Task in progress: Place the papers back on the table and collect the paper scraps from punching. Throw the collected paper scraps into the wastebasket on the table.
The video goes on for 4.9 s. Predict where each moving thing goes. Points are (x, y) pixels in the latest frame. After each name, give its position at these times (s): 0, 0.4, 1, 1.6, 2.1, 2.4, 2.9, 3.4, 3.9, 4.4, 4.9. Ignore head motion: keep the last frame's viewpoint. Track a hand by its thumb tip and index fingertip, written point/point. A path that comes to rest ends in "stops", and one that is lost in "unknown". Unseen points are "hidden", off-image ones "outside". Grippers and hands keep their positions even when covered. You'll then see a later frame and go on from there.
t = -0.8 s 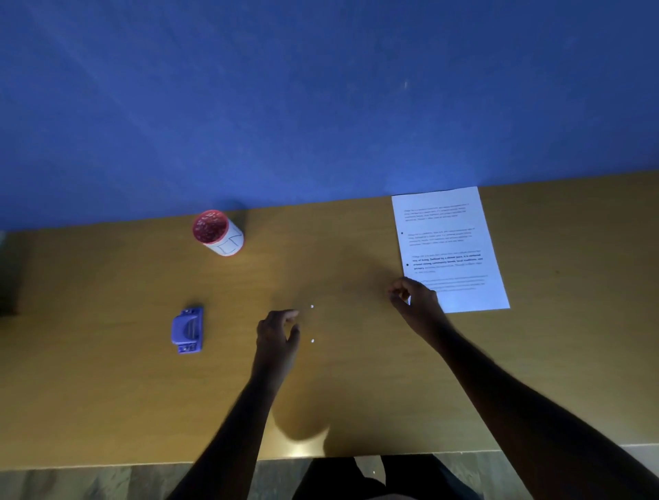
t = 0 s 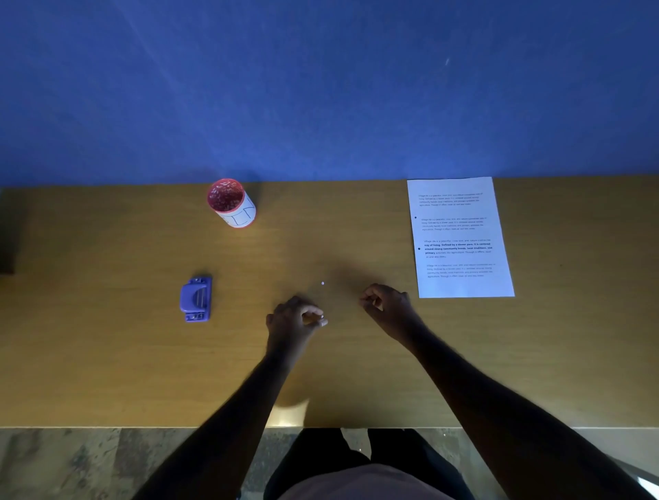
small white paper scrap: (322, 282) (322, 282) (322, 282) hidden hidden hidden hidden hidden hidden (228, 184) hidden
left hand: (325, 322)/(320, 316) (321, 317)/(320, 317) (304, 307)/(303, 305) (295, 311)/(292, 309) (285, 301)/(286, 296) (267, 277)/(267, 272) (222, 196)/(225, 192) (218, 186)/(219, 180) (216, 185)/(211, 178) (210, 189)/(214, 181) (210, 187)/(209, 181)
right hand: (363, 302)/(361, 302) (356, 297)/(357, 298) (328, 284)/(332, 283) (320, 281)/(326, 280) (329, 282)/(332, 281) (317, 259)/(322, 256) (238, 194)/(239, 190) (228, 184)/(230, 180) stops

